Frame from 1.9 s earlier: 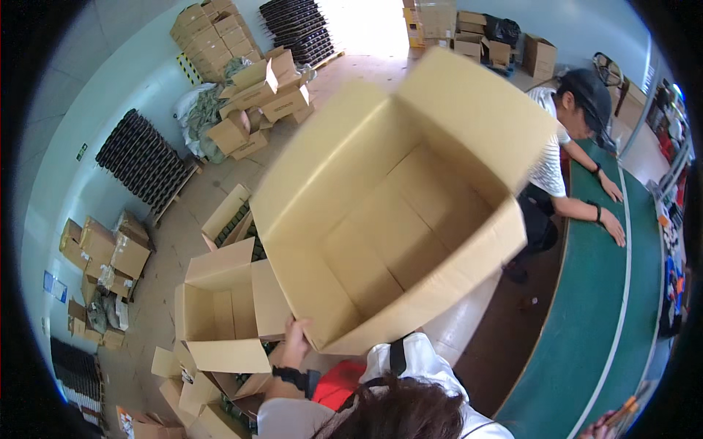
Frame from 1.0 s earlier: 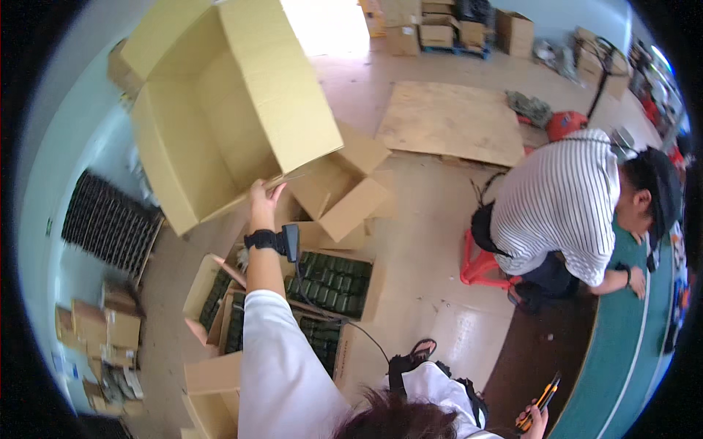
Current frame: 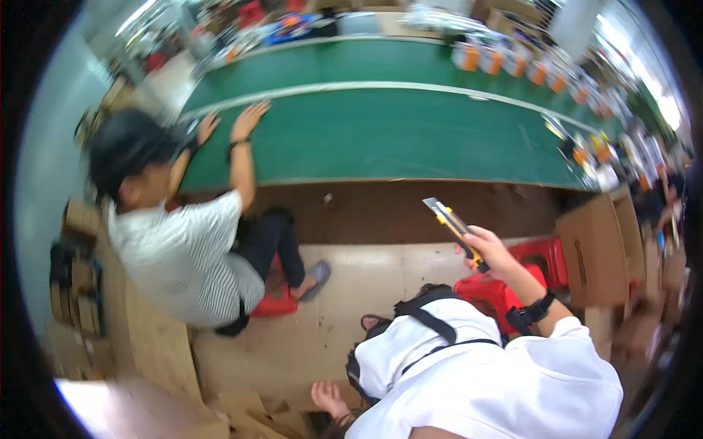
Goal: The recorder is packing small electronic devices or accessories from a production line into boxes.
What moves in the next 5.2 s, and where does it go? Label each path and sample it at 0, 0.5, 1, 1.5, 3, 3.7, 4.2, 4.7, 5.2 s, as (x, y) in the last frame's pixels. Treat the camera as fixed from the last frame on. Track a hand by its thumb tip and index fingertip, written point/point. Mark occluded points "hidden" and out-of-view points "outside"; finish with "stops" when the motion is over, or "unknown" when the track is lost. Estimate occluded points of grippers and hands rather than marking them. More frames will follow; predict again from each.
yellow and black utility knife: (456, 233) (537, 272) (544, 321) (540, 380) (503, 425) outside outside outside (619, 355)
left hand: (317, 386)/(312, 383) (374, 208)/(377, 202) (508, 197)/(511, 197) (599, 280)/(611, 273) (580, 270)/(580, 274) (615, 319)/(612, 322) (597, 324)/(593, 328) (580, 269)/(578, 274) (588, 270)/(586, 273)
right hand: (466, 235)/(457, 233) (536, 279)/(531, 273) (541, 324)/(539, 318) (537, 381)/(540, 379) (501, 417)/(497, 423) (501, 438)/outside outside outside (617, 354)/(616, 359)

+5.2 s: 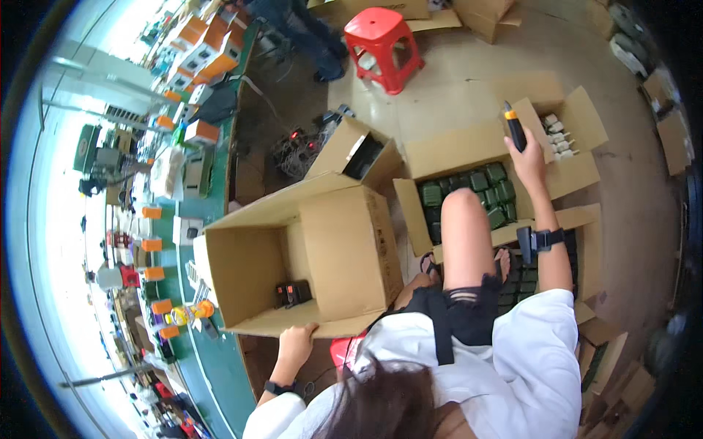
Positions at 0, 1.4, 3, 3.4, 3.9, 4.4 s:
yellow and black utility knife: (514, 126) (495, 3) (255, 49) (226, 65) (220, 60) (193, 49)
white and orange product box: (201, 134) (201, 134) (204, 143) (204, 145) (203, 141) (207, 63)
left hand: (309, 336)/(317, 327) (219, 123)/(205, 128) (206, 143)/(203, 156) (210, 143)/(200, 159) (211, 134)/(198, 158) (214, 59)/(192, 86)
right hand: (511, 138)/(523, 132) (492, 5)/(492, 4) (259, 42)/(258, 51) (230, 52)/(228, 62) (223, 51)/(229, 58) (206, 38)/(200, 50)

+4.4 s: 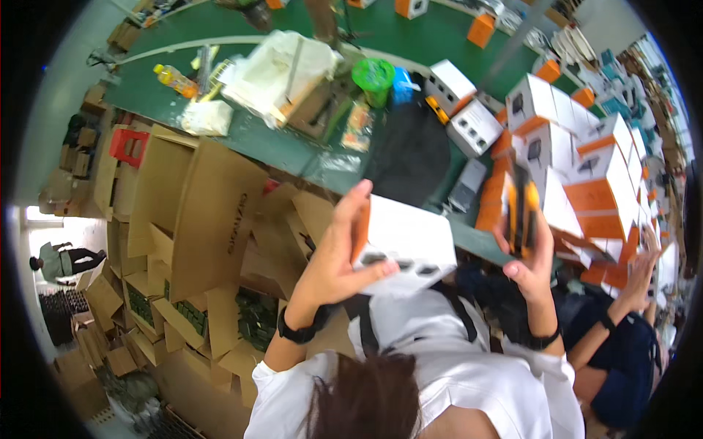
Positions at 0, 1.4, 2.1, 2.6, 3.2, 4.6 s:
yellow and black utility knife: (521, 209) (488, 370) (485, 375) (480, 377) (523, 343) hidden
white and orange product box: (402, 247) (432, 341) (430, 345) (429, 345) (405, 331) (512, 232)
left hand: (395, 269)/(369, 188) (411, 356)/(416, 306) (407, 360)/(414, 311) (404, 357)/(414, 311) (396, 339)/(403, 296) (522, 262)/(516, 191)
right hand: (495, 270)/(508, 218) (496, 391)/(509, 372) (492, 395)/(504, 376) (486, 396)/(504, 379) (530, 359)/(530, 356) (534, 257)/(530, 246)

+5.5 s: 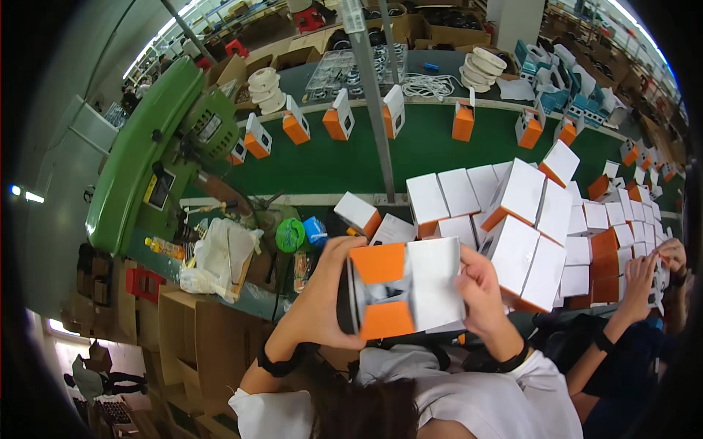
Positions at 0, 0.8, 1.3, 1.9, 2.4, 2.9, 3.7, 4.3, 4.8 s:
yellow and black utility knife: hidden hidden hidden (480, 339) (470, 347) (467, 350) (489, 317) (503, 290) (544, 294)
white and orange product box: (395, 289) (378, 157) (378, 157) (378, 157) (378, 157) (378, 157) (378, 157) (378, 157) hidden
white and orange product box: (357, 214) (357, 214) (350, 210) (374, 275) (416, 310) (428, 304) (394, 294) (428, 312) (467, 291)
left hand: (369, 326)/(362, 241) (355, 180)/(346, 143) (357, 230)/(337, 194) (387, 303)/(341, 240) (434, 335)/(409, 286) (443, 334)/(426, 286) (395, 315)/(379, 264) (436, 345)/(408, 277) (428, 356)/(418, 369)
right hand: (449, 279)/(434, 236) (441, 318)/(410, 312) (492, 374)/(484, 362) (487, 345)/(490, 332) (472, 367)/(476, 346) (466, 371)/(472, 347) unknown

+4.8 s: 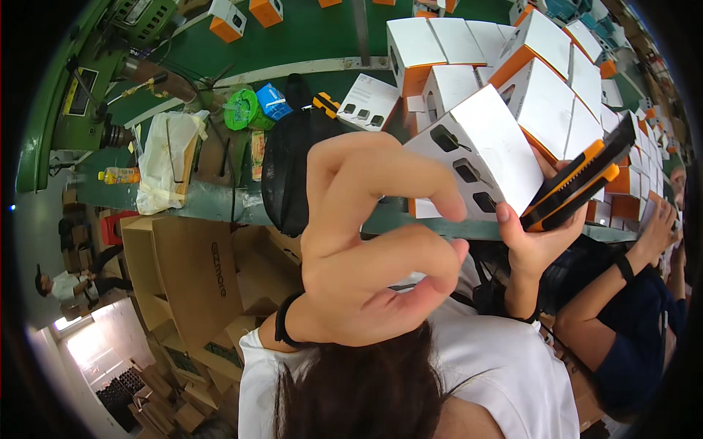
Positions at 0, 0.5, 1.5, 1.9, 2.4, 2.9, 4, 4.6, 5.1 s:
yellow and black utility knife: (577, 181) (577, 182) (496, 249) (482, 264) (475, 275) (467, 277) (443, 289) (493, 254) (452, 212)
white and orange product box: (478, 159) (474, 159) (386, 226) (379, 248) (372, 253) (371, 254) (378, 282) (379, 253) (414, 248)
left hand: (443, 248)/(435, 274) (436, 244)/(424, 277) (392, 269)/(381, 159) (380, 291)/(387, 181) (373, 291)/(386, 191) (372, 293)/(379, 197) (380, 310)/(391, 236) (385, 292)/(372, 202) (423, 293)/(403, 189)
right hand: (443, 228)/(450, 198) (437, 236)/(443, 204) (487, 256)/(492, 214) (493, 252)/(498, 204) (490, 258)/(496, 204) (483, 278)/(489, 224) (463, 306)/(467, 265) (464, 292)/(492, 230) (418, 272)/(436, 190)

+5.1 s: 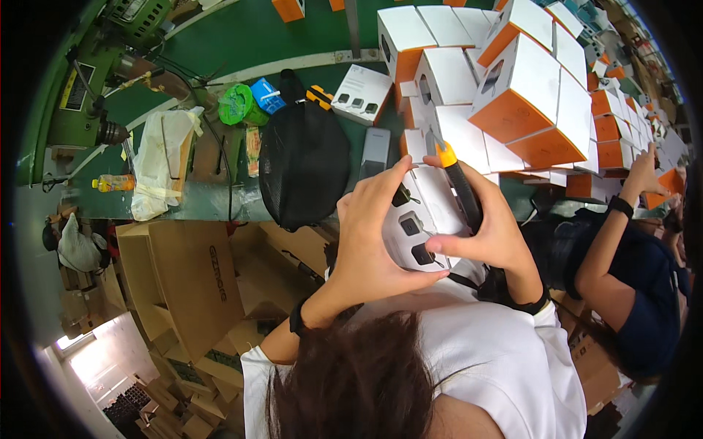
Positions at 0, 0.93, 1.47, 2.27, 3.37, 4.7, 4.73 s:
yellow and black utility knife: (457, 181) (488, 206) hidden hidden hidden hidden hidden
white and orange product box: (423, 219) (416, 224) (404, 201) (445, 171) (451, 177) (310, 17) (310, 20)
left hand: (435, 268)/(408, 159) (428, 270)/(396, 164) (429, 246)/(379, 127) (485, 219)/(408, 79) (462, 225)/(427, 108) (310, 33)/(284, 2) (316, 34)/(292, 3)
right hand: (429, 243)/(439, 162) (488, 229)/(493, 196) (474, 215)/(475, 193) (465, 304)/(467, 253) (484, 209)/(496, 134) (454, 215)/(422, 188) (455, 215)/(422, 192)

